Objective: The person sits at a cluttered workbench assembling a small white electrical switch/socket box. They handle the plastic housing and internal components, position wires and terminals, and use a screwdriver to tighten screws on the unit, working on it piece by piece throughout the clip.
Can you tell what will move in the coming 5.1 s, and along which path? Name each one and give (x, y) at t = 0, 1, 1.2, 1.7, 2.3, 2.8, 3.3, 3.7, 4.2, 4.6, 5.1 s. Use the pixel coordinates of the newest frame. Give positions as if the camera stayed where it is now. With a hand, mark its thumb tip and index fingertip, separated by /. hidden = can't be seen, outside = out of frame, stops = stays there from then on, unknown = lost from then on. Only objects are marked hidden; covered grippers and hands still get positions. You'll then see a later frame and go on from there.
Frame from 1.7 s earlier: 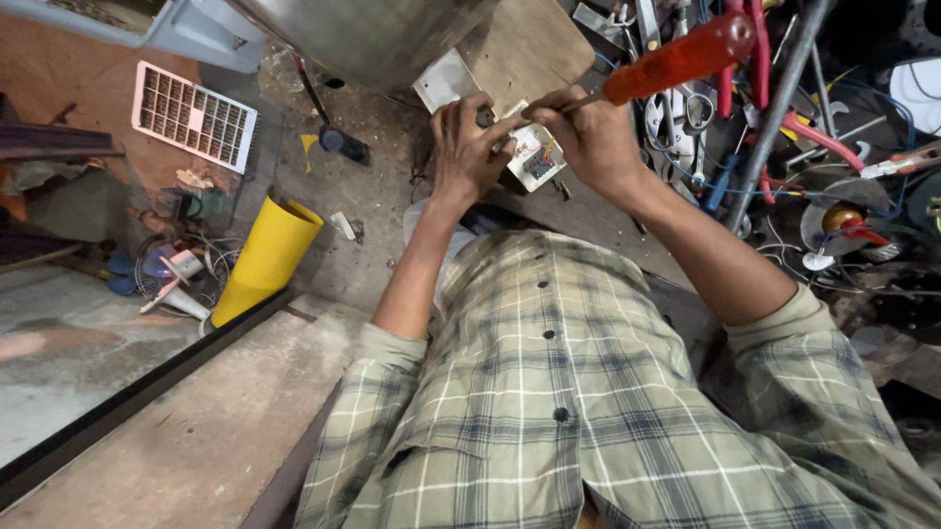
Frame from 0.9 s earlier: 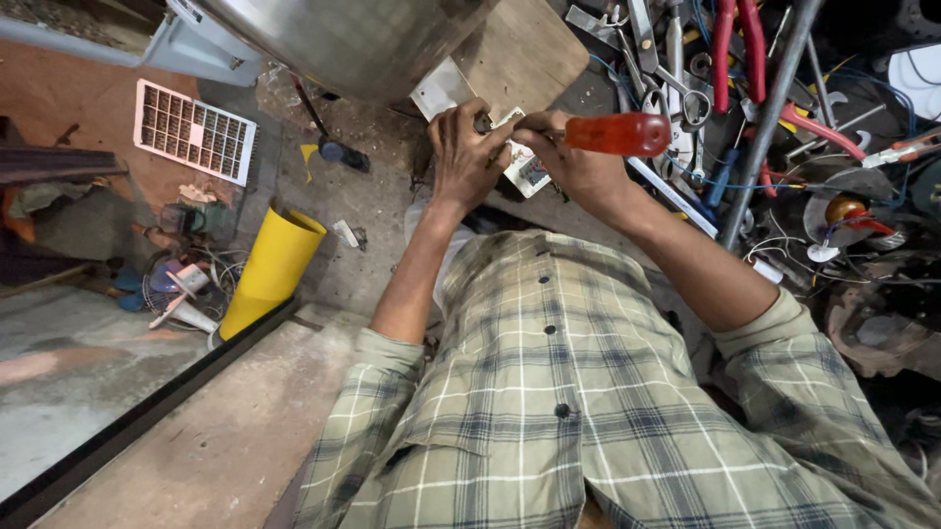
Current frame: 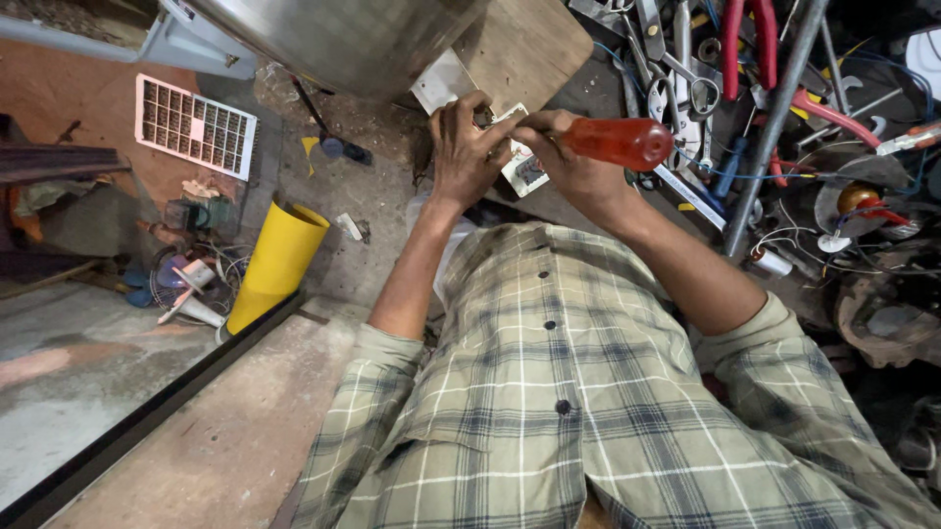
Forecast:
red-handled screwdriver: (582, 138) (553, 149) (541, 124) (560, 115) (616, 75) (715, 148) (679, 33) (631, 53) (619, 68) stops
left hand: (511, 148)/(519, 115) (519, 135)/(516, 126) (508, 137)/(512, 122) (506, 126)/(504, 108) (508, 145)/(505, 130) (509, 132)/(503, 121) (514, 137)/(515, 119) (510, 137)/(506, 130) (511, 141)/(500, 133) (508, 143)/(497, 138) (503, 149)/(501, 137)
right hand: (519, 134)/(528, 121) (509, 148)/(505, 132) (510, 133)/(493, 104) (518, 120)/(526, 108) (622, 137)/(627, 127) (590, 141)/(597, 128) (684, 99)/(689, 104) (649, 111)/(659, 106) (539, 153)/(540, 130) (526, 167)/(528, 148) (525, 167)/(528, 147)

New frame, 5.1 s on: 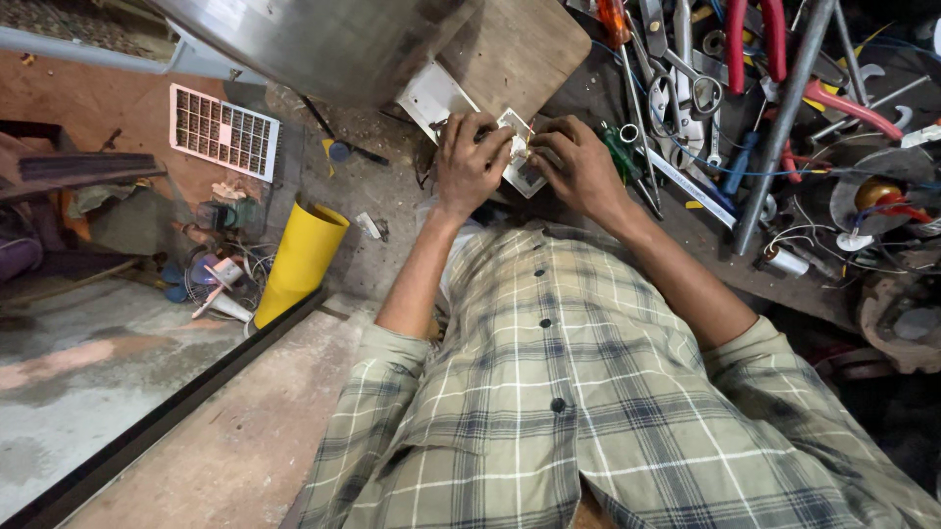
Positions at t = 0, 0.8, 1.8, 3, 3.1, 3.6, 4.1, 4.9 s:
white switch/socket plate with wires: (519, 154) (511, 156) (505, 164) (502, 162) (503, 163) (514, 163) (515, 166) (495, 167)
white plastic box housing: (435, 100) (435, 100) (429, 109) (416, 120) (417, 121) (438, 110) (443, 108) (434, 109)
left hand: (511, 144)/(507, 132) (483, 145)/(488, 136) (481, 147)/(478, 136) (470, 161)/(471, 149) (473, 161)/(473, 151) (497, 162)/(496, 148) (498, 158)/(498, 145) (473, 142)/(471, 133)
right hand: (532, 161)/(535, 141) (532, 158)/(533, 145) (499, 142)/(496, 130) (489, 151)/(490, 149) (492, 152)/(493, 153) (515, 150)/(514, 156) (519, 157)/(520, 161) (609, 75)/(613, 64)

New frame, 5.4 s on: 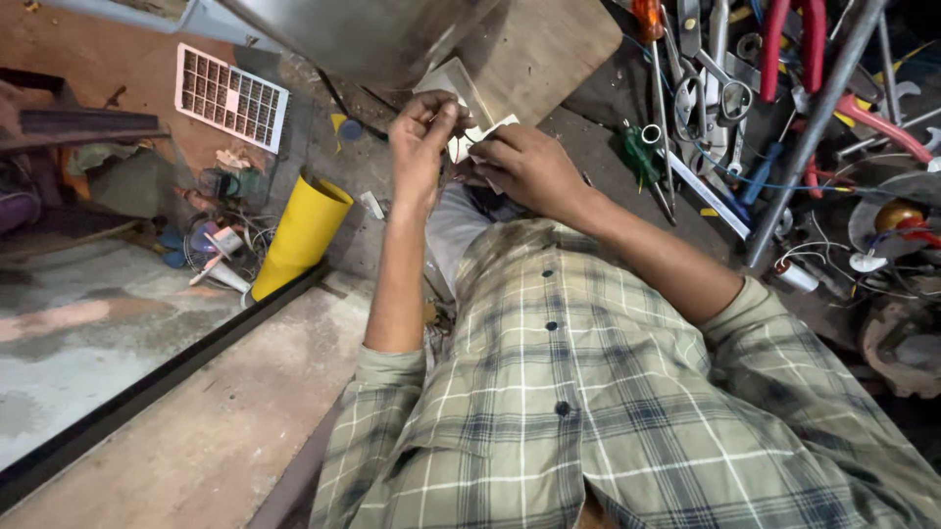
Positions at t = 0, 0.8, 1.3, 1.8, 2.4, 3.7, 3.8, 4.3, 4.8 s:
white switch/socket plate with wires: (488, 147) (491, 154) (507, 154) (509, 157) (517, 160) (517, 150) stops
left hand: (453, 106)/(455, 99) (474, 114)/(477, 107) (494, 115)/(488, 109) (499, 127)/(500, 115) (508, 144)/(507, 131) (500, 139)/(500, 126) stops
right hand: (480, 173)/(472, 150) (499, 146)/(503, 143) (538, 120)/(536, 114) (515, 136)/(516, 120) (523, 136)/(525, 125) (526, 152)/(522, 136) (532, 153)/(524, 133) (519, 142)/(518, 141) (524, 143)/(521, 129)

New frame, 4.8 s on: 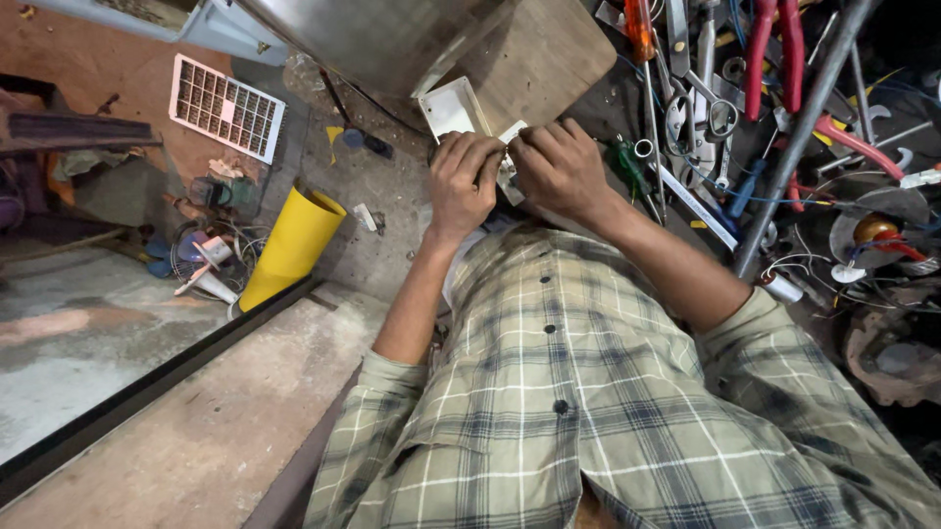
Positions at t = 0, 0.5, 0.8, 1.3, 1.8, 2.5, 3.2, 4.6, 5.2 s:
left hand: (498, 153)/(497, 147) (497, 155)/(496, 149) (500, 157)/(501, 149) (498, 152)/(498, 147) (501, 153)/(499, 147) (499, 156)/(499, 149) (503, 154)/(501, 148) (497, 152)/(510, 131) (489, 157)/(491, 144)
right hand: (520, 157)/(518, 143) (521, 175)/(522, 153) (515, 152)/(515, 165) (522, 159)/(523, 150) (519, 173)/(524, 156) (521, 164)/(521, 148) (518, 159)/(524, 151) (523, 157)/(538, 120) (519, 170)/(526, 137)

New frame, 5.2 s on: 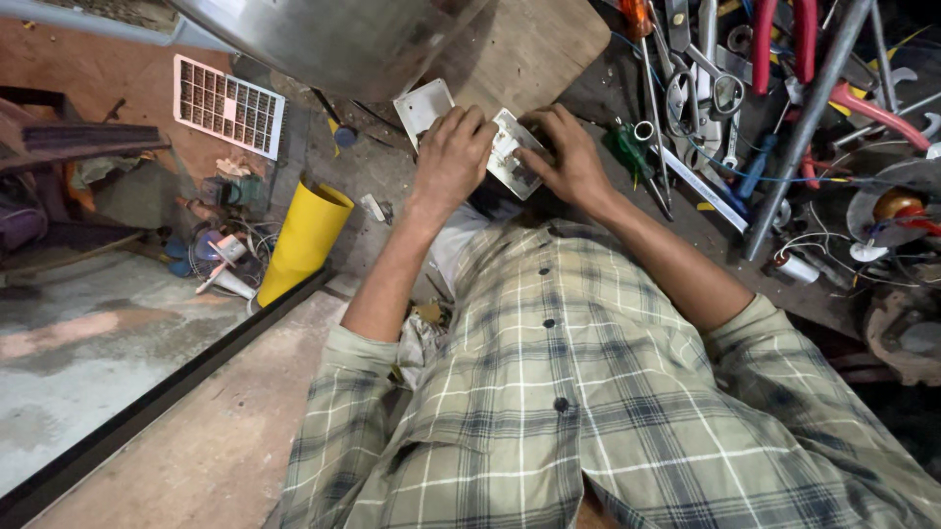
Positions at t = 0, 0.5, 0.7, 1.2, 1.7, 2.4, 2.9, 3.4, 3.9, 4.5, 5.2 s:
left hand: (488, 142)/(489, 129) (496, 145)/(496, 127) (495, 146)/(496, 125) (491, 142)/(497, 124) (486, 145)/(499, 124) (490, 132)/(495, 119) (485, 138)/(498, 125) (491, 139)/(504, 122) (492, 139)/(501, 126) (491, 134)/(510, 117) (497, 137)/(497, 120)

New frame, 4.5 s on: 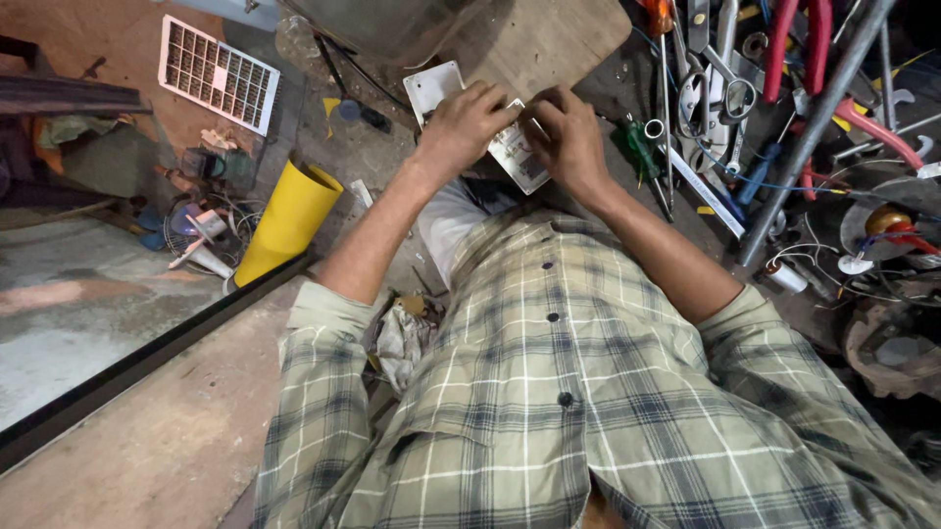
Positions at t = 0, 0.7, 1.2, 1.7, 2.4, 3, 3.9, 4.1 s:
white switch/socket plate with wires: (519, 150) (516, 154) (522, 138) (532, 127) (530, 121) (526, 119) (526, 124) (534, 128)
left hand: (494, 124)/(514, 109) (500, 128)/(502, 110) (509, 107)/(517, 88) (522, 94)/(521, 76) (519, 96)/(525, 78) (516, 98)/(515, 81) (509, 123)/(516, 92) (518, 119)/(521, 91)
right hand: (528, 133)/(526, 117) (515, 139)/(514, 122) (525, 126)/(518, 104) (535, 113)/(528, 92) (531, 104)/(531, 90) (527, 102)/(532, 93) (517, 112)/(530, 96) (531, 103)/(543, 93)

